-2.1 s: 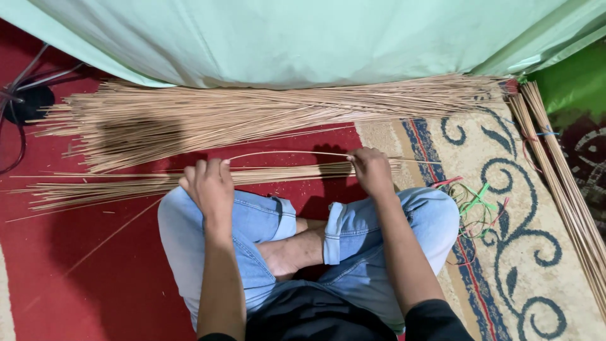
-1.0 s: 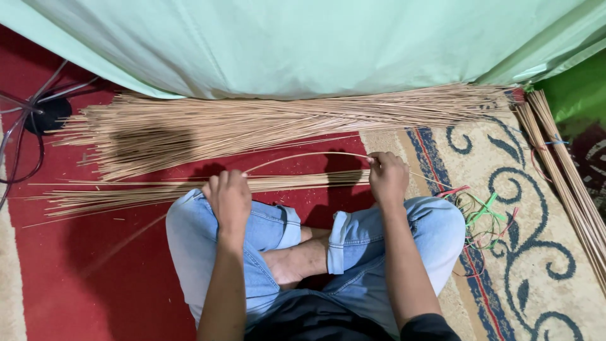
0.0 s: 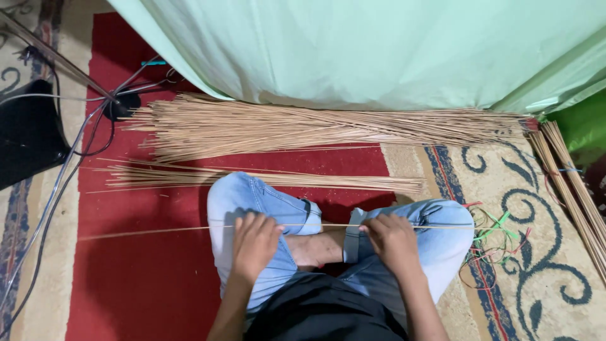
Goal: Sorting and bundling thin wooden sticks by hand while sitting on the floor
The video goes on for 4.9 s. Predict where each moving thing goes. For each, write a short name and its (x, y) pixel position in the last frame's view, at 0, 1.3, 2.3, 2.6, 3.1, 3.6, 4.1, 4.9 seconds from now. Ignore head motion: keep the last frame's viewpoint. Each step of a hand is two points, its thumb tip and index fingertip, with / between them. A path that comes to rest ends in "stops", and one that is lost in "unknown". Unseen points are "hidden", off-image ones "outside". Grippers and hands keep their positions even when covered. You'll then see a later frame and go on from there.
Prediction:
single thin wooden stick: (278, 225) (313, 231) (271, 168) hidden hidden hidden hidden hidden
small loose bundle of thin wooden sticks: (260, 179) (260, 179) (260, 179) (259, 172) (257, 177) (261, 182) (250, 161) (238, 171)
left hand: (284, 225)/(272, 231) (284, 236)/(274, 240) (294, 170)/(288, 173) (281, 166)/(277, 167) (296, 184)/(294, 173) (297, 179)/(295, 181) (285, 164)/(281, 160) (274, 166)/(265, 171)
right hand: (361, 227)/(367, 228) (393, 240)/(394, 239) (382, 176)/(380, 173) (374, 175)/(374, 173) (367, 191)/(368, 178) (367, 189)/(366, 189) (370, 171)/(380, 149) (432, 146)/(405, 146)

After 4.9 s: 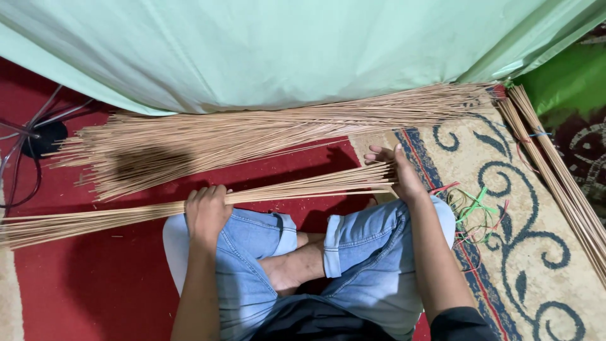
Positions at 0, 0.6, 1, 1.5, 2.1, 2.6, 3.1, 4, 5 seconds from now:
small loose bundle of thin wooden sticks: (189, 206) (192, 207) (189, 208) (190, 208) (192, 210) (209, 213) (213, 211) (217, 202) (202, 208)
left hand: (231, 192)/(221, 199) (240, 198)/(228, 200) (236, 192)/(223, 200) (237, 194)/(224, 201) (230, 188)/(222, 199) (252, 203)/(245, 201) (267, 208)/(263, 180) (245, 202)/(237, 205) (240, 191)/(228, 198)
right hand: (401, 144)/(373, 146) (383, 147)/(367, 148) (386, 151)/(384, 143) (391, 148)/(384, 143) (405, 148)/(354, 161) (400, 146)/(388, 150) (417, 145)/(408, 144) (393, 152)/(395, 138) (425, 154)/(391, 163)

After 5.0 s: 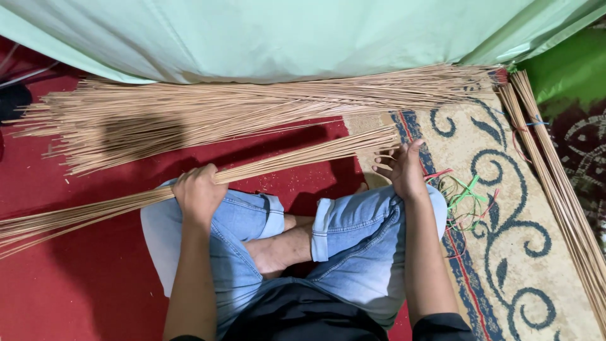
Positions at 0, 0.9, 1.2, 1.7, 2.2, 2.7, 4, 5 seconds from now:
right hand: (424, 141)/(388, 148) (374, 151)/(371, 152) (383, 143)/(377, 145) (388, 139)/(378, 148) (384, 139)/(372, 153) (374, 150)/(372, 155) (353, 172)/(351, 178) (309, 191)/(309, 194)

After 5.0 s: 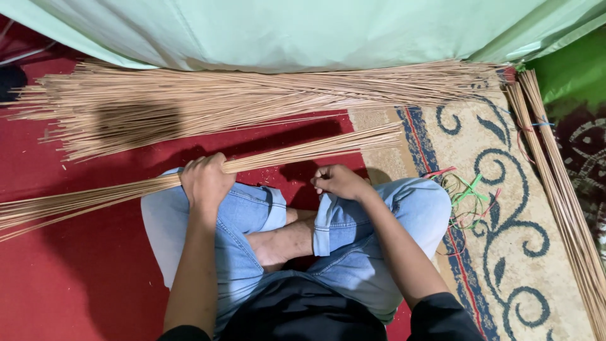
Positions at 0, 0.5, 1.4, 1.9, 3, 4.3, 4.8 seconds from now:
right hand: (313, 186)/(313, 188) (329, 166)/(333, 164) (340, 154)/(340, 158) (347, 151)/(344, 151) (348, 150)/(346, 152) (324, 174)/(327, 172) (335, 164)/(336, 160)

